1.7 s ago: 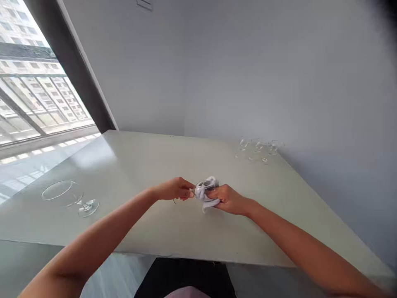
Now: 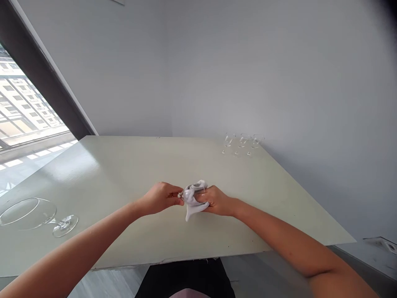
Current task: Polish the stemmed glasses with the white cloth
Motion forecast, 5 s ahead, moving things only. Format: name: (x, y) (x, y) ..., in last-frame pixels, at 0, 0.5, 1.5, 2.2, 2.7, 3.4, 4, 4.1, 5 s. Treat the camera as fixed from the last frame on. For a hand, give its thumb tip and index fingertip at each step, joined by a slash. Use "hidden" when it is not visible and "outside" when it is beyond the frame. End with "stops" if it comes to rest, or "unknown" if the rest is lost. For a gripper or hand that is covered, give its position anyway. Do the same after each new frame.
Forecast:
white cloth: (195, 199) (212, 167) (187, 172) (184, 184) (181, 184) (177, 195) (181, 199) stops
clear stemmed glass: (189, 195) (179, 182) (185, 161) (176, 172) (168, 169) (155, 161) (190, 151) (200, 147) (215, 145)
left hand: (184, 201)/(178, 203) (176, 190)/(176, 194) (183, 172)/(183, 174) (185, 174)/(181, 164) (177, 169)/(179, 172) (163, 160)/(154, 157) (182, 172)/(169, 158) (182, 173)/(173, 161) (180, 175)/(178, 168)
right hand: (197, 211)/(191, 210) (216, 177)/(205, 170) (193, 166)/(188, 170) (188, 175)/(182, 179) (186, 190)/(175, 190) (183, 184)/(182, 195) (188, 162)/(189, 165) (196, 157)/(197, 161) (211, 157)/(211, 156)

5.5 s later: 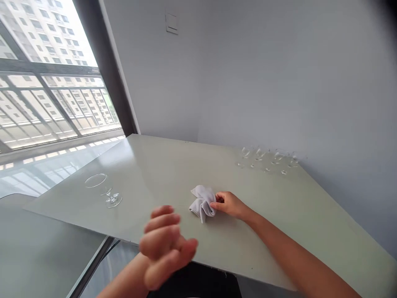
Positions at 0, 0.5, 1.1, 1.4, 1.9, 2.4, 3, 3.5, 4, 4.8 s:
white cloth: (203, 203) (214, 210) (233, 180) (221, 181) (221, 180) (219, 190) (225, 192) (231, 190) (232, 192) (233, 193)
clear stemmed glass: (102, 188) (99, 186) (200, 164) (212, 167) (217, 175) (220, 183) (223, 183) (227, 181) stops
left hand: (183, 231)/(162, 233) (116, 192)/(105, 189) (198, 173)/(199, 172) (208, 173)/(209, 173) (208, 176)/(209, 175) (211, 183)/(216, 178) (214, 185)/(216, 184) (220, 182)/(219, 179) stops
right hand: (212, 203)/(217, 206) (221, 194)/(219, 193) (237, 166)/(239, 162) (224, 169)/(223, 160) (217, 185)/(210, 178) (219, 194)/(214, 189) (225, 196)/(222, 194) (236, 186)/(230, 187) (232, 189)/(228, 190) (229, 196)/(226, 194)

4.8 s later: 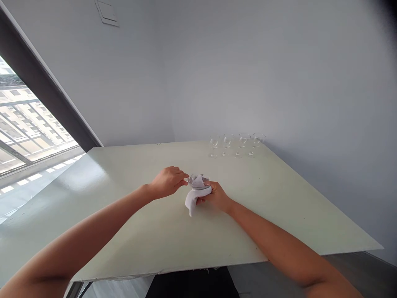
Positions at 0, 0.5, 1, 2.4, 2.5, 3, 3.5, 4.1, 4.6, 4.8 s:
white cloth: (196, 193) (209, 175) (195, 177) (201, 184) (212, 173) (202, 182) (193, 200) (204, 199) (200, 206) (200, 206)
clear stemmed glass: (196, 181) (190, 181) (192, 181) (191, 168) (183, 166) (182, 170) (179, 165) (181, 190) (190, 172) (212, 163)
left hand: (186, 181)/(187, 182) (184, 184)/(183, 192) (189, 190)/(187, 195) (198, 173)/(198, 169) (191, 168)/(190, 167) (191, 167)/(191, 169) (189, 169)/(178, 161) (183, 198)/(177, 184) (198, 179)/(190, 169) (203, 189)/(197, 168)
right hand: (197, 195)/(195, 193) (216, 178)/(204, 175) (194, 191)/(189, 183) (205, 173)/(203, 177) (214, 171)/(209, 174) (202, 182)/(199, 176) (197, 185)/(192, 194) (206, 187)/(201, 183) (194, 189)/(189, 180) (210, 175)/(208, 171)

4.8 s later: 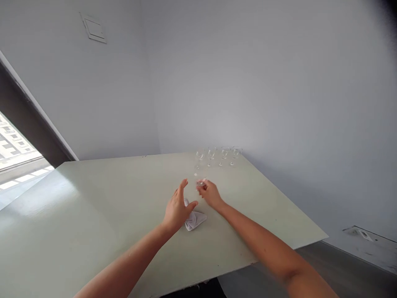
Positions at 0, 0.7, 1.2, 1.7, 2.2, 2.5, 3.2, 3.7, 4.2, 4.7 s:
white cloth: (195, 219) (190, 217) (190, 217) (188, 216) (184, 204) (178, 197) (171, 177) (100, 177) (109, 188) (121, 203)
clear stemmed glass: (200, 175) (246, 161) (245, 159) (244, 158) stops
left hand: (193, 202)/(187, 182) (181, 215)/(184, 206) (181, 215)/(185, 206) (180, 214)/(181, 203) (181, 192)/(181, 191) (165, 195)/(162, 183) (181, 184)/(180, 175) (113, 177)/(110, 172) unknown
right hand: (198, 187)/(197, 184) (241, 167)/(242, 164) unknown

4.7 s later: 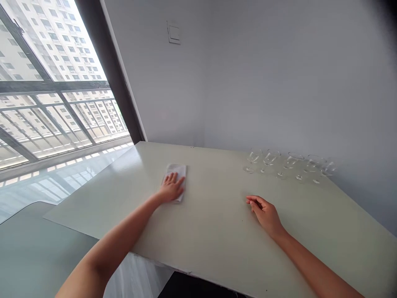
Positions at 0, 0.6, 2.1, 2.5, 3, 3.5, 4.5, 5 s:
white cloth: (175, 180) (125, 197) (222, 162) (227, 161) (237, 195) (351, 219) (264, 242) (264, 242)
clear stemmed glass: (252, 160) (252, 160) (252, 160) (252, 160) (252, 160) (252, 160) (252, 160) (240, 161)
left hand: (182, 190)/(182, 179) (139, 201)/(135, 192) (187, 223)/(183, 208) (187, 219)/(186, 210) (188, 220)/(183, 209) (186, 220)/(178, 207) (189, 217)/(180, 203) (200, 195)/(200, 184)
right hand: (251, 202)/(247, 198) (252, 202)/(248, 200) (212, 165)/(217, 159) (217, 162)/(222, 158) (234, 206)/(228, 191) (329, 215)/(334, 208) (257, 177)/(257, 171) (235, 162)/(235, 162)

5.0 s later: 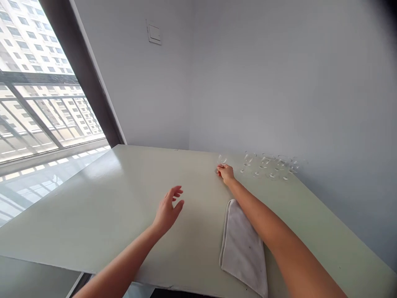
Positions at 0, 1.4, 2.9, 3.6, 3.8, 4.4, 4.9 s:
clear stemmed glass: (221, 163) (141, 159) stops
clear stemmed glass: (247, 162) (247, 163) (132, 167) stops
clear stemmed glass: (262, 165) (262, 165) (262, 165) (250, 163) (234, 165) (184, 185) (127, 179)
left hand: (181, 201)/(181, 189) (146, 166)/(144, 163) (140, 172)/(138, 171) (139, 175)/(141, 174) (141, 177)/(141, 175) (191, 199)/(192, 197) (134, 185)/(134, 185)
right hand: (217, 165)/(217, 164) (243, 171)/(247, 165) (250, 181)/(251, 179) (241, 169)/(243, 169) (225, 174)/(226, 171) (183, 202)/(180, 186) (223, 189)/(219, 187)

